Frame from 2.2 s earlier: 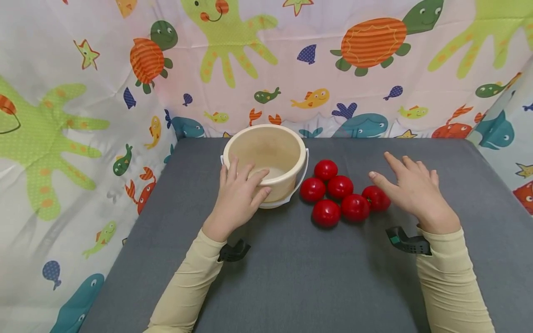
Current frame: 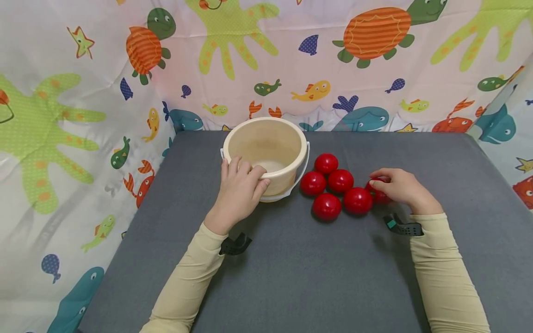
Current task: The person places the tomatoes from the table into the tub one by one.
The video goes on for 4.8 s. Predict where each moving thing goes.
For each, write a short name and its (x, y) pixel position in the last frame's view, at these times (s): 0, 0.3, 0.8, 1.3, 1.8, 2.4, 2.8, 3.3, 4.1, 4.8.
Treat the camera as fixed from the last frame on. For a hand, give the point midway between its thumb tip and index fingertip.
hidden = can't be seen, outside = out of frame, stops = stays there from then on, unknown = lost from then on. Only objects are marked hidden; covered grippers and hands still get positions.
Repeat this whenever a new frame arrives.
red tomato: (378, 191) (379, 188) (379, 177) (361, 143) (311, 123) (279, 139) (271, 148) (267, 155) (268, 158) (272, 170)
right hand: (370, 181) (373, 179) (374, 166) (355, 131) (307, 112) (274, 133) (266, 142) (262, 150) (263, 156) (264, 150)

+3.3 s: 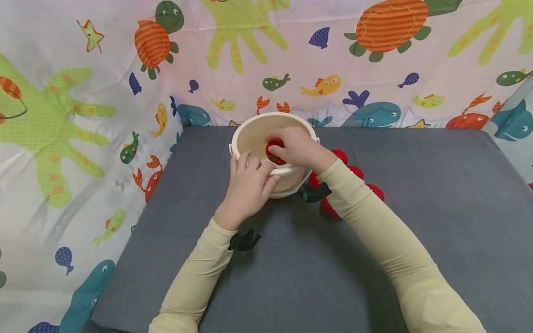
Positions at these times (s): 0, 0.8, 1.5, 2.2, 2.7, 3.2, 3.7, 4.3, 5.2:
red tomato: (276, 152) (276, 155) (281, 166) hidden hidden hidden hidden hidden hidden
right hand: (271, 147) (272, 152) (273, 146) (307, 127) (366, 138) (375, 171) (368, 187) stops

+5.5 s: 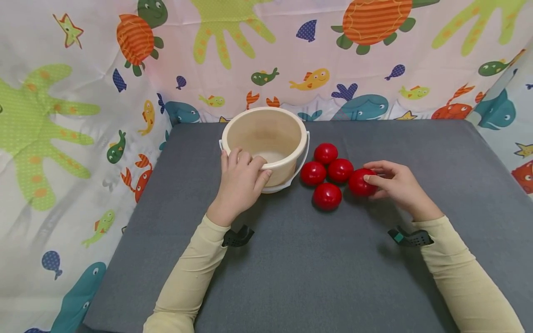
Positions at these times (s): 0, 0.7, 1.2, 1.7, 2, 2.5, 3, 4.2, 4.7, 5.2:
red tomato: (363, 182) (358, 145) (324, 117) (288, 119) (272, 126) (261, 139) (262, 143) (277, 155) stops
right hand: (365, 172) (361, 134) (326, 105) (289, 107) (273, 115) (260, 130) (259, 135) (264, 128) (334, 103) (360, 125)

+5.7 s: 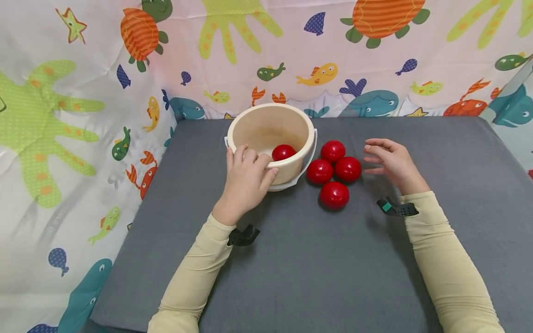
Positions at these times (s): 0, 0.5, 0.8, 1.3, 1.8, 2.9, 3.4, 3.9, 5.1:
red tomato: (348, 169) (348, 169) (346, 169) (346, 169) (347, 170) (359, 167) (364, 163) (364, 144) (310, 105)
right hand: (365, 144) (355, 153) (351, 156) (348, 159) (348, 159) (360, 156) (365, 151) (365, 131) (310, 92)

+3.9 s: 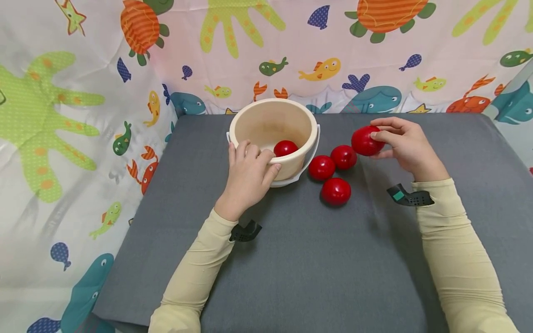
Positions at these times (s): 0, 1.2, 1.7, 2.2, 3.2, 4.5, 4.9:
red tomato: (367, 141) (314, 101) (280, 118) (270, 131) (268, 140) (262, 150) (262, 150)
right hand: (369, 128) (313, 87) (278, 107) (269, 121) (269, 128) (338, 93) (368, 105)

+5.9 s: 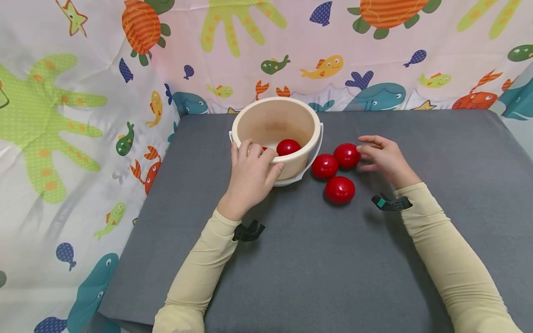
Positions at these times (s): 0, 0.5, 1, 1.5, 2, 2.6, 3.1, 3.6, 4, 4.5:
red tomato: (346, 155) (346, 155) (346, 156) (346, 156) (349, 150) (345, 106) (304, 102) (277, 122) (276, 136) (271, 142)
right hand: (357, 143) (348, 144) (347, 145) (348, 146) (351, 138) (345, 94) (305, 90) (276, 112) (274, 128) (273, 129)

